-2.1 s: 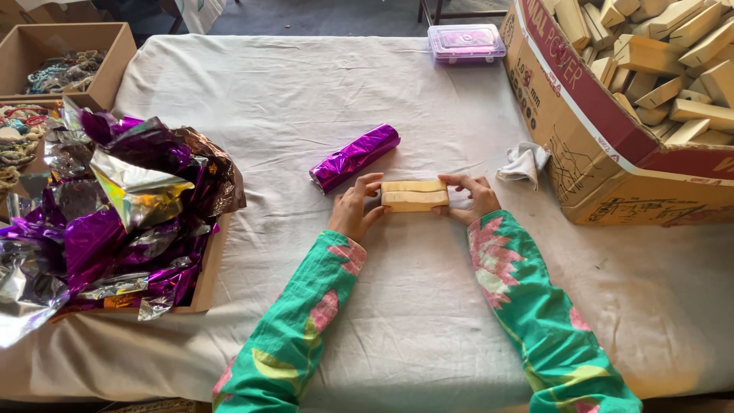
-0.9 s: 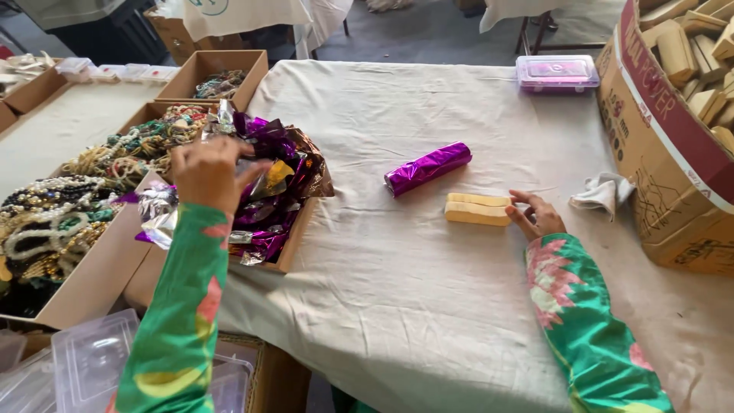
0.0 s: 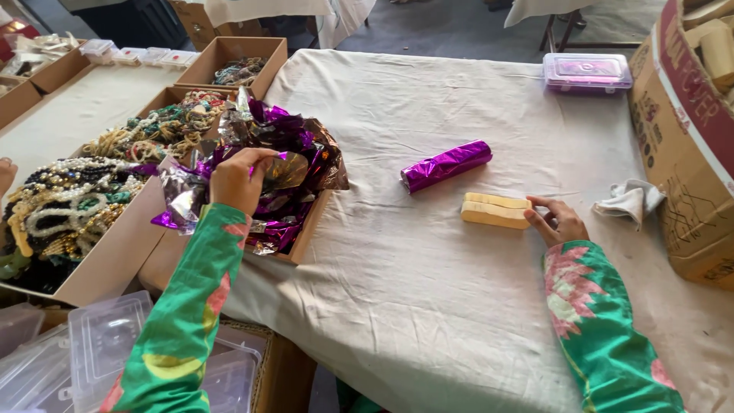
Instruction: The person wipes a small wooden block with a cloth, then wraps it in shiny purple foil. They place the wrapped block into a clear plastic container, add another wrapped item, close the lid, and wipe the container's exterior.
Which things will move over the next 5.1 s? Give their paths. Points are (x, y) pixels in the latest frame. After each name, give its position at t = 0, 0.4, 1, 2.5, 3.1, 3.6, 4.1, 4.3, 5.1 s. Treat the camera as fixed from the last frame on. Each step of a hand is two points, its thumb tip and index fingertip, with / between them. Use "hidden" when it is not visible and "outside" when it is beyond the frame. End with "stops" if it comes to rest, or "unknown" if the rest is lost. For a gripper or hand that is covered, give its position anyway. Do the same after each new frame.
purple and silver foil sheet: hidden hidden hidden (298, 177) (296, 186) (295, 174) (315, 176) (353, 124) (488, 132)
left hand: (271, 160)/(271, 154) (276, 173)/(266, 150) (268, 186)/(259, 184) (288, 178)/(283, 175) (275, 182)/(272, 141) (265, 176)/(271, 165) (267, 177)/(271, 168) (268, 177)/(269, 169) (519, 193)/(506, 155)
right hand: (525, 211)/(531, 198) (526, 213)/(529, 199) (527, 212)/(531, 199) (426, 202)/(426, 179) (306, 184)/(305, 176) (311, 182)/(314, 159) (341, 147)/(351, 133) (440, 108)/(458, 82) (555, 193)/(563, 179)

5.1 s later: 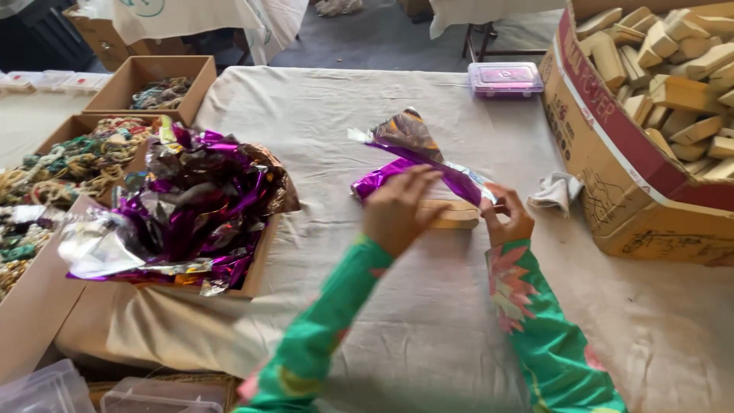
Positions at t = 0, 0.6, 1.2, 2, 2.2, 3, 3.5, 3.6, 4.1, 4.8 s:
pair of small wooden blocks: (451, 213) (451, 213) (451, 213) (451, 213) (451, 213) (451, 220) (514, 187) (505, 185) (465, 213) (452, 224)
purple and silver foil sheet: (419, 149) (431, 186) (449, 184) (450, 185) (436, 176) (423, 152) (452, 195) (450, 195) stops
left hand: (452, 205)/(436, 171) (462, 222)/(484, 204) (447, 213)/(459, 199) (449, 223)/(449, 220) (432, 201)/(426, 197) (418, 188)/(407, 183) (456, 238)/(456, 231) (463, 261)/(460, 235) (441, 239)/(441, 228) (432, 241)/(425, 209)
right hand: (483, 200)/(488, 186) (473, 209)/(475, 201) (477, 206)/(481, 198) (483, 206)/(485, 191) (495, 197)/(507, 177) (449, 236)/(465, 210) (499, 199)/(526, 187) (495, 199)/(520, 185) (460, 228)/(475, 203) (459, 244)/(464, 208)

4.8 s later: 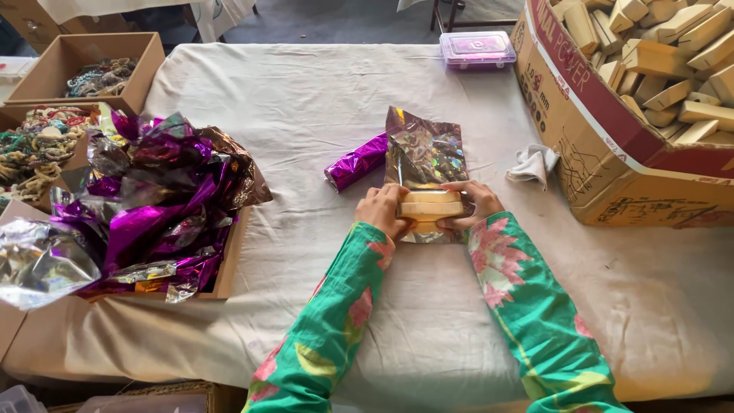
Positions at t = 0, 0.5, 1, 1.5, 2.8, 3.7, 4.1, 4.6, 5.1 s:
purple and silver foil sheet: (427, 170) (427, 170) (428, 167) (433, 162) (425, 184) (428, 192) stops
left hand: (413, 223)/(404, 190) (413, 224)/(407, 191) (412, 224)/(406, 190) (418, 229)/(423, 192) (411, 211)/(408, 195) (411, 190)/(402, 173) (430, 221)/(419, 203) (427, 222)/(417, 204) (417, 226)/(416, 189)
right hand: (441, 224)/(444, 187) (444, 224)/(447, 191) (443, 225)/(449, 192) (441, 227)/(448, 190) (458, 212)/(455, 195) (458, 205)/(459, 199) (455, 204)/(456, 193) (448, 211)/(443, 199) (442, 221)/(441, 193)

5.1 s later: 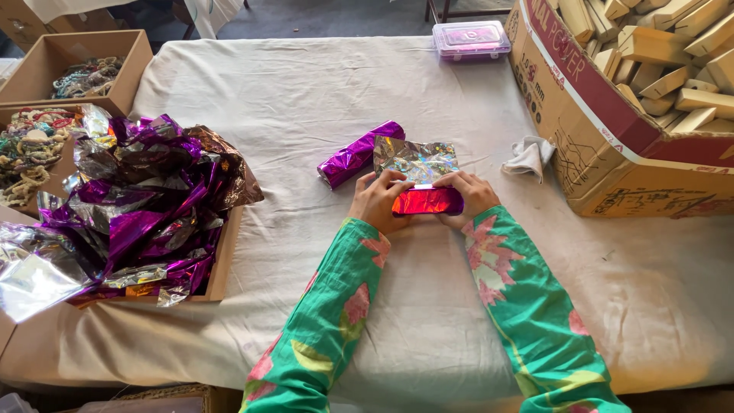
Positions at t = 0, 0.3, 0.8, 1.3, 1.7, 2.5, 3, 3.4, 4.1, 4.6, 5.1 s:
purple and silver foil sheet: (423, 187) (421, 188) (419, 188) (422, 185) (426, 188) (427, 194) (429, 192) (433, 197) stops
left hand: (413, 221)/(412, 183) (411, 220)/(408, 187) (407, 196)/(379, 161) (393, 177)/(364, 161) (399, 177)/(393, 174) (405, 185)/(405, 171) (413, 190)/(403, 175) (417, 211)/(417, 190) (412, 196)/(406, 196) (425, 209)/(421, 189) (421, 197)/(419, 184)
right hand: (438, 215)/(437, 187) (441, 214)/(437, 185) (441, 216)/(436, 183) (440, 216)/(437, 183) (441, 216)/(436, 183) (452, 185)/(467, 153) (451, 186)/(454, 177) (453, 191)/(450, 181) (448, 197)/(447, 180) (445, 193)/(444, 180) (442, 198)/(438, 182)

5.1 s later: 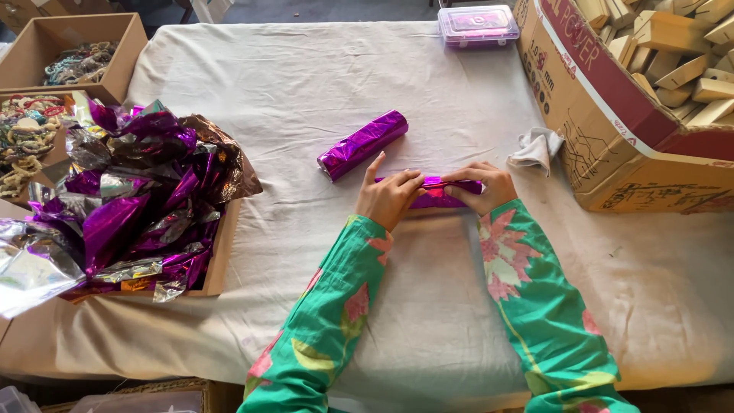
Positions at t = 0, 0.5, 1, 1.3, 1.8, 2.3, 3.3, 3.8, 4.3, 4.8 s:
purple and silver foil sheet: (434, 192) (434, 190) (415, 172) (391, 159) (385, 154) (377, 165) stops
empty clear plastic container with hinged lid: hidden hidden hidden hidden hidden hidden hidden hidden (147, 403) (397, 236)
left hand: (426, 191)/(424, 177) (421, 208)/(424, 172) (408, 197)/(401, 161) (387, 181)/(375, 150) (381, 172)/(364, 146) (393, 178)/(347, 133) (513, 372)/(533, 363) (239, 412)/(222, 377) outside/(137, 412) (414, 265)/(438, 226)
right hand: (448, 192)/(444, 175) (455, 177)/(456, 164) (489, 160)/(492, 142) (469, 171)/(470, 153) (461, 175)/(460, 158) (463, 177)/(461, 161) (462, 178)/(461, 160) (463, 181)/(465, 160) (463, 181)/(465, 162) (466, 174)/(472, 155)

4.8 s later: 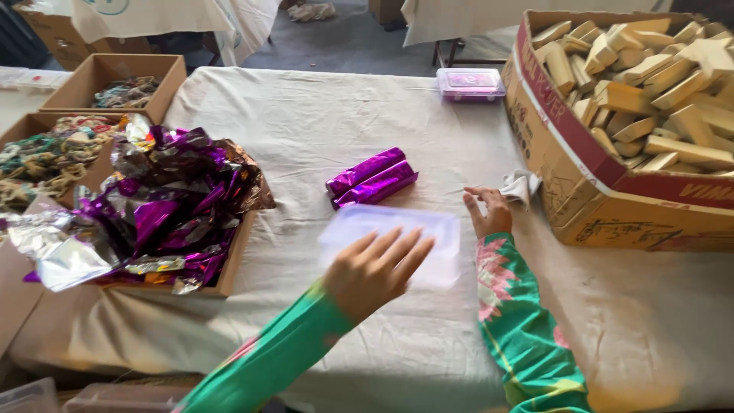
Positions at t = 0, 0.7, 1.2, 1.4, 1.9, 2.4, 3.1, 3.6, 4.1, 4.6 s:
empty clear plastic container with hinged lid: (392, 244) (444, 185) (454, 194) (457, 193) (466, 192) (499, 180) (440, 205) (442, 213) (435, 216) (432, 218)
small white cloth: (520, 187) (520, 187) (520, 187) (520, 187) (520, 187) (520, 187) (520, 187) (521, 184) (508, 178) (436, 193)
left hand: (407, 271)/(427, 236) (411, 188)/(370, 159) (439, 220)/(433, 195) (443, 217)/(434, 195) (388, 180)/(388, 168) (402, 184)/(404, 192) (396, 194)/(367, 169) (404, 216)/(390, 188) (394, 208)/(387, 188) (395, 201)/(385, 189)
right hand: (459, 204)/(465, 187) (484, 186)/(469, 177) (524, 177)/(476, 176) (505, 176)/(476, 172) (497, 200)/(465, 167) (544, 198)/(491, 155) (497, 186)/(507, 171) (495, 201)/(509, 182) (497, 193)/(505, 175) (441, 196)/(448, 170)

